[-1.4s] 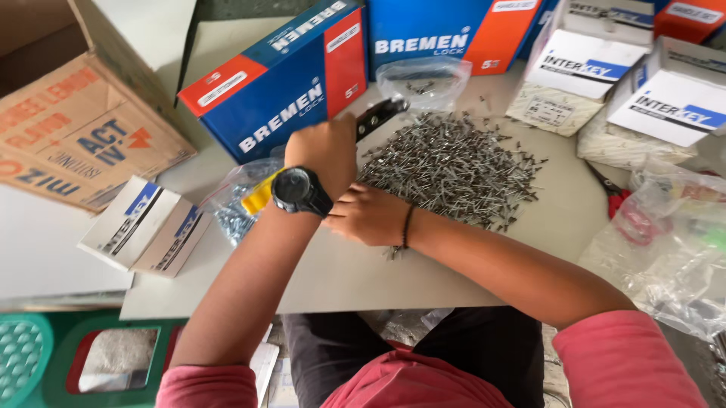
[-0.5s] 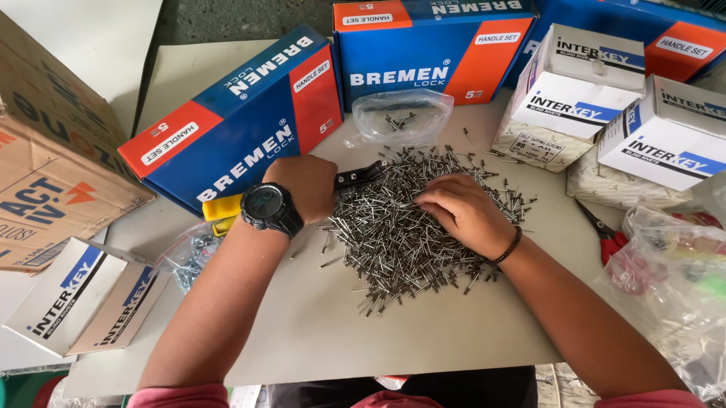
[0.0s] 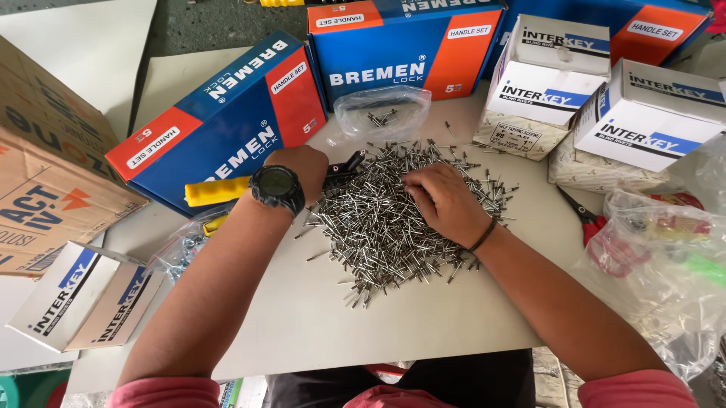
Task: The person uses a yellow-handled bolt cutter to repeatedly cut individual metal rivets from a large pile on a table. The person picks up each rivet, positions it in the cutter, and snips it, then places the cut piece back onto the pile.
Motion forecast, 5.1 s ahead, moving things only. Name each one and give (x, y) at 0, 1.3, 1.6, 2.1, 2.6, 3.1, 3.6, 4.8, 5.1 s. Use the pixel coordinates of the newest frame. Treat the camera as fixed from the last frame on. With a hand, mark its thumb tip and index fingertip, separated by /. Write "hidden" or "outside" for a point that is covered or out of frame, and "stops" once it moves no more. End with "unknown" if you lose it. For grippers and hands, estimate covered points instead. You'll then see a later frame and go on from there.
yellow-handled rivet tool: (276, 187) (271, 208) (270, 211) (264, 214) (241, 220) (241, 219) (246, 239) (241, 279) (235, 281)
metal blind rivet: hidden (367, 161) (373, 158) (365, 176) (361, 180) (365, 178) (404, 119) hidden hidden
left hand: (309, 186)/(307, 187) (305, 196)/(309, 200) (299, 196)/(303, 200) (298, 209)/(297, 213) (283, 213)/(279, 222) (284, 213)/(284, 221) (293, 232)/(290, 228) (269, 263)/(270, 259) (265, 282)/(260, 257)
right hand: (411, 190)/(402, 180) (374, 150)/(379, 135) (374, 163)/(377, 150) (392, 172)/(376, 171) (371, 176)/(358, 167) (374, 166)/(367, 162) (421, 108)/(422, 105) (419, 188)/(403, 182) (419, 189)/(412, 175)

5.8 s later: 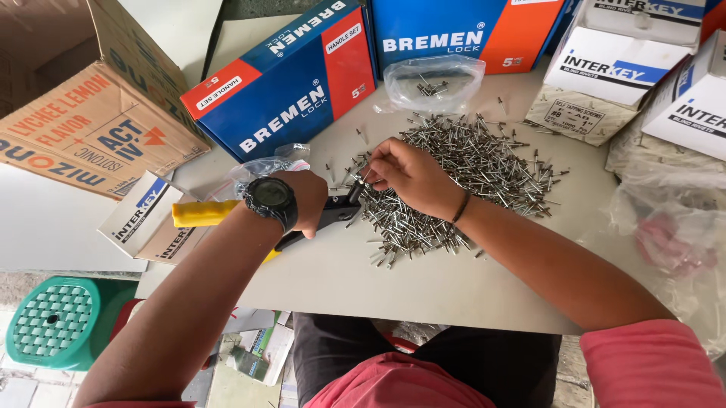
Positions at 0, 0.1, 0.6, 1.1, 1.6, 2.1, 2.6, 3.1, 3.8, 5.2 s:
left hand: (316, 233)/(301, 214) (314, 234)/(299, 216) (316, 231)/(298, 219) (346, 230)/(349, 151) (356, 201)/(346, 148) (352, 188)/(353, 184) (361, 183)/(355, 182) (360, 161)/(347, 172) (328, 165)/(320, 165) (328, 259)/(273, 216)
right hand: (373, 166)/(368, 166) (374, 166)/(370, 165) (373, 164)/(369, 163) (366, 184)/(358, 182) (367, 167)/(359, 164) (385, 216)/(378, 218) (256, 235)/(264, 242) (254, 242)/(265, 229) (269, 240)/(258, 223) (426, 66)/(426, 54)

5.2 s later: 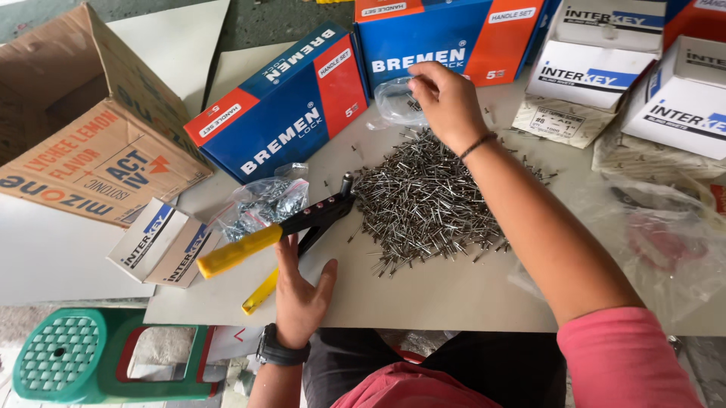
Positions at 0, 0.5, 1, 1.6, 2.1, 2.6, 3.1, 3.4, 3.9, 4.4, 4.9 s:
yellow-handled rivet tool: (288, 232) (288, 236) (290, 238) (292, 236) (293, 234) (291, 236) (289, 219) (311, 192) (340, 165) stops
metal blind rivet: hidden hidden (383, 159) (370, 181) (369, 188) (415, 104) hidden hidden hidden hidden hidden
metal blind rivet: hidden hidden hidden hidden hidden hidden hidden hidden (436, 121) (430, 148) (429, 152)
left hand: (330, 269)/(275, 230) (289, 244)/(272, 224) (283, 243)/(283, 219) (277, 246)/(267, 211) (276, 245)/(270, 211) (278, 247)/(271, 214) (312, 221)/(266, 186) (327, 194)/(291, 163) (350, 164)/(316, 133) (354, 161)/(320, 130) (355, 160)/(322, 129)
right hand: (412, 80)/(411, 70) (409, 177)/(411, 175) (394, 153)/(389, 154) (377, 169)/(374, 170) (376, 187)/(373, 186) (425, 104)/(424, 104) (430, 124)/(424, 114) (423, 170)/(422, 163) (447, 128)/(445, 123) (435, 139)/(438, 136) (436, 149)/(435, 146)

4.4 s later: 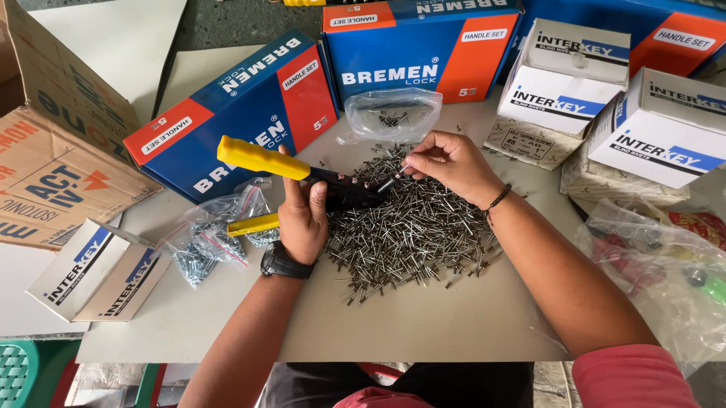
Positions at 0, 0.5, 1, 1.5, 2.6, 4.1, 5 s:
right hand: (408, 162)/(410, 159) (408, 173)/(407, 169) (434, 131)/(434, 127) (410, 187)/(411, 161) (414, 166)/(414, 162) (406, 172)/(402, 171) (415, 180)/(412, 178)

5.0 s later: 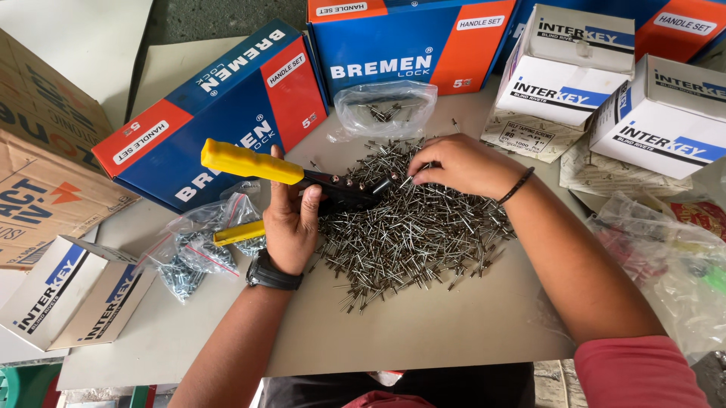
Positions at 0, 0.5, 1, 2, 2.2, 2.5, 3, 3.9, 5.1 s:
yellow-handled rivet tool: (302, 187) (302, 187) (302, 187) (298, 185) (292, 189) (291, 197) (293, 202) (297, 197) (319, 176)
metal blind rivet: (406, 181) (408, 158) (401, 166) hidden hidden hidden hidden hidden hidden
metal blind rivet: hidden hidden hidden hidden hidden hidden (396, 166) (392, 175) (416, 83)
left hand: (313, 188)/(272, 151) (313, 188)/(273, 152) (312, 188)/(272, 153) (316, 187)/(274, 150) (294, 184)/(268, 157) (199, 182)/(207, 164) (230, 177)/(216, 175) (294, 203)/(279, 188) (310, 185)/(283, 168)
right hand: (412, 178)/(408, 176) (414, 162)/(413, 164) (410, 166)/(406, 160) (435, 110)/(419, 98) (415, 172)/(416, 148) (413, 180)/(410, 175) (404, 163)/(394, 157) (400, 173)/(392, 165) (372, 196)/(386, 117)

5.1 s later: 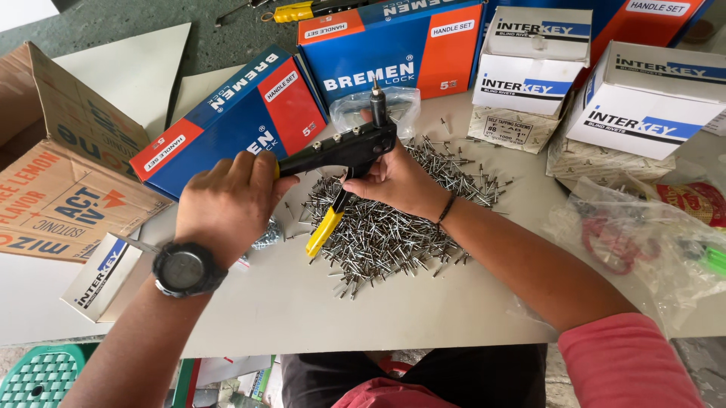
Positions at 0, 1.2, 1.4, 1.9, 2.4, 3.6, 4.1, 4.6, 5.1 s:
yellow-handled rivet tool: (297, 170) (282, 212) (292, 213) (290, 214) (272, 207) (285, 219) (276, 211) (269, 212) (265, 207)
metal blind rivet: (375, 85) (359, 156) (365, 157) (365, 152) (379, 135) hidden hidden hidden hidden
metal blind rivet: hidden hidden hidden hidden hidden hidden (370, 157) (359, 167) (357, 166)
left hand: (287, 177)/(264, 164) (281, 215)/(270, 207) (302, 222)/(294, 212) (320, 200)/(325, 186) (309, 203)/(303, 195) (318, 219)/(318, 199) (309, 222)/(296, 216) (306, 220)/(293, 215) (304, 218)/(293, 205)
right hand: (350, 187)/(357, 117) (362, 151)/(354, 146) (368, 154)/(361, 148) (368, 149)/(362, 143) (389, 125)/(379, 121) (389, 135)/(390, 130) (376, 146)/(365, 144) (365, 156)/(356, 154) (363, 162)/(352, 152)

